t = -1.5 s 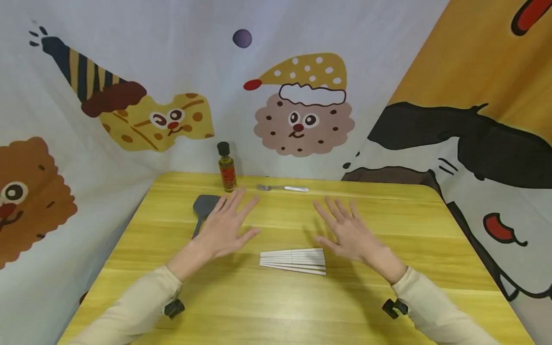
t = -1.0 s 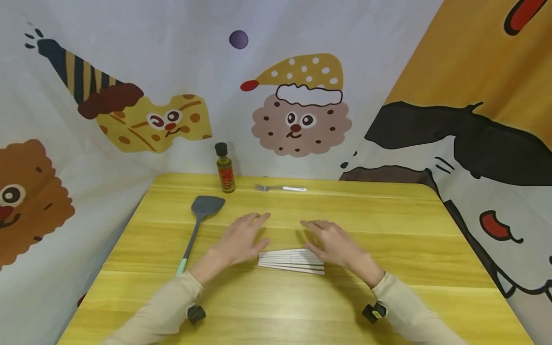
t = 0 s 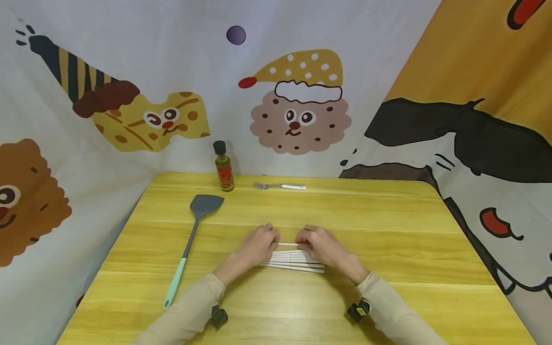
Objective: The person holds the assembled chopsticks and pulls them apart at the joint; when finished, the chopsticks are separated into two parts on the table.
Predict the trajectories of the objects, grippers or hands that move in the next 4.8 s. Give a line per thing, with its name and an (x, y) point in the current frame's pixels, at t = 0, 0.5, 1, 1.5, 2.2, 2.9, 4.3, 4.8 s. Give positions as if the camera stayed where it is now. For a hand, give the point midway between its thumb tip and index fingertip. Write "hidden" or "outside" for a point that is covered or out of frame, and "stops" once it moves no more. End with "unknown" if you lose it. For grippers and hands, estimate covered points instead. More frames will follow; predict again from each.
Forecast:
white chopstick tip half: (278, 243) (277, 235) (281, 235) (202, 212) (256, 193) (257, 195) (252, 195) (252, 195)
white chopstick handle half: (298, 243) (296, 234) (300, 235) (383, 221) (336, 195) (322, 196) (327, 196) (327, 196)
left hand: (278, 246) (277, 237) (275, 236) (204, 215) (254, 194) (256, 195) (269, 234) (278, 248)
right hand: (299, 245) (300, 236) (305, 236) (384, 221) (339, 196) (324, 196) (305, 244) (303, 250)

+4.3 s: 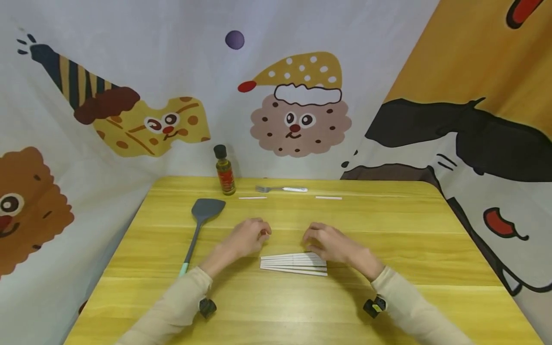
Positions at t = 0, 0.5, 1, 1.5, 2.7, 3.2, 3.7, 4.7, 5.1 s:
white chopstick tip half: (277, 255) (278, 255) (279, 251) (279, 243) hidden (233, 208) (247, 200) (256, 203) (256, 202)
white chopstick handle half: (307, 253) (303, 254) (299, 251) (300, 243) hidden (351, 209) (337, 198) (324, 202) (324, 201)
left hand: (271, 237) (280, 251) (279, 254) (280, 247) unknown

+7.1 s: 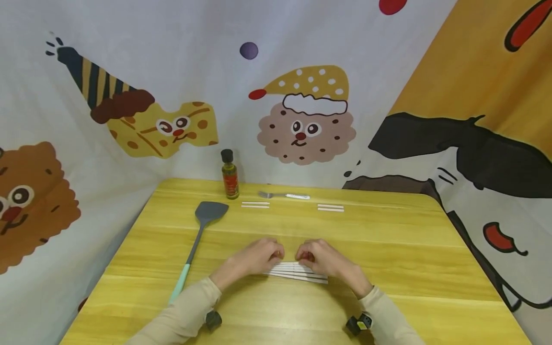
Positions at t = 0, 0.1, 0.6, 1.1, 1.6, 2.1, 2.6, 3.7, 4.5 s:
white chopstick tip half: (282, 263) (283, 263) (281, 259) (279, 245) (277, 238) (219, 204) (249, 206) (256, 211) (258, 211)
white chopstick handle half: (300, 263) (301, 263) (301, 259) (297, 247) (297, 239) (357, 221) (342, 213) (326, 213) (326, 212)
left hand: (282, 261) (283, 262) (282, 259) (281, 248) (274, 237) (217, 206) (251, 207) (255, 212) (257, 211)
right hand: (299, 263) (300, 263) (301, 260) (300, 249) (302, 239) (360, 221) (345, 214) (330, 214) (331, 215)

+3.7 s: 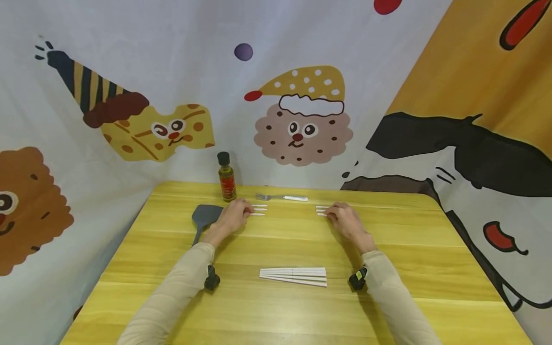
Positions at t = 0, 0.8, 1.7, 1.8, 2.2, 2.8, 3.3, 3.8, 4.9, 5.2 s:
white chopstick tip half: (276, 269) (276, 269) (276, 269) (276, 269) (280, 269) (281, 266) (281, 261) (272, 254) (252, 218) (252, 219)
white chopstick handle half: (309, 268) (309, 268) (309, 268) (309, 268) (306, 268) (304, 265) (304, 260) hidden (330, 219) (327, 220)
left hand: (252, 215) (254, 213) (278, 257) (281, 261) (281, 271) (278, 268) (278, 264) (263, 256) (249, 217) (249, 219)
right hand: (328, 215) (329, 217) (311, 255) (308, 260) (307, 265) (306, 262) (306, 260) unknown

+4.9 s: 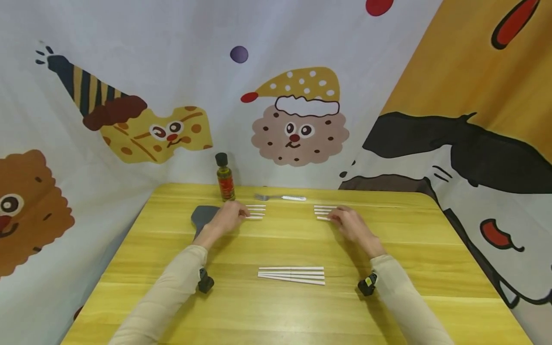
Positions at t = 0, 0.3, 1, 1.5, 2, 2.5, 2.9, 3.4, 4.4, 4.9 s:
white chopstick tip half: (275, 268) (275, 268) (275, 268) (275, 268) (275, 268) (275, 268) (281, 267) (280, 262) (249, 237) (235, 225)
white chopstick handle half: (307, 268) (307, 268) (307, 268) (307, 268) (307, 268) (307, 268) (303, 267) (302, 259) (332, 239) (347, 229)
left hand: (248, 217) (247, 219) (249, 218) (248, 218) (259, 237) (281, 261) (281, 268) (282, 266) unknown
right hand: (331, 219) (329, 219) (330, 219) (330, 217) (321, 232) (309, 266) (307, 269) (307, 261) unknown

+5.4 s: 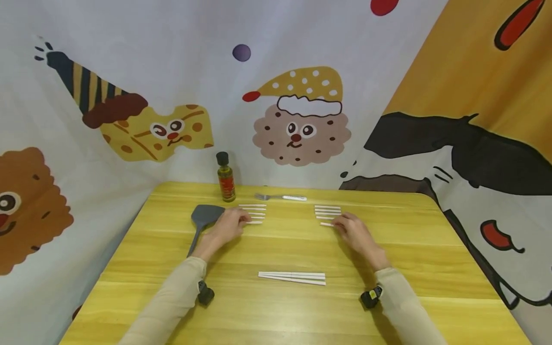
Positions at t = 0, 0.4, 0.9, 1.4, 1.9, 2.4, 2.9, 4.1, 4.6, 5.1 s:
white chopstick tip half: (275, 272) (275, 272) (275, 272) (275, 272) (275, 272) (275, 272) (278, 274) (275, 260) (275, 252) (214, 227)
white chopstick handle half: (309, 274) (309, 274) (309, 274) (309, 274) (309, 274) (309, 274) (303, 274) (301, 256) (298, 251) (362, 234)
left hand: (248, 223) (249, 223) (249, 222) (250, 222) (257, 242) (271, 265) (277, 274) (276, 267) (274, 255) (212, 231)
right hand: (335, 224) (331, 222) (331, 223) (330, 223) (322, 237) (306, 264) (305, 274) (307, 257) (303, 252) (363, 236)

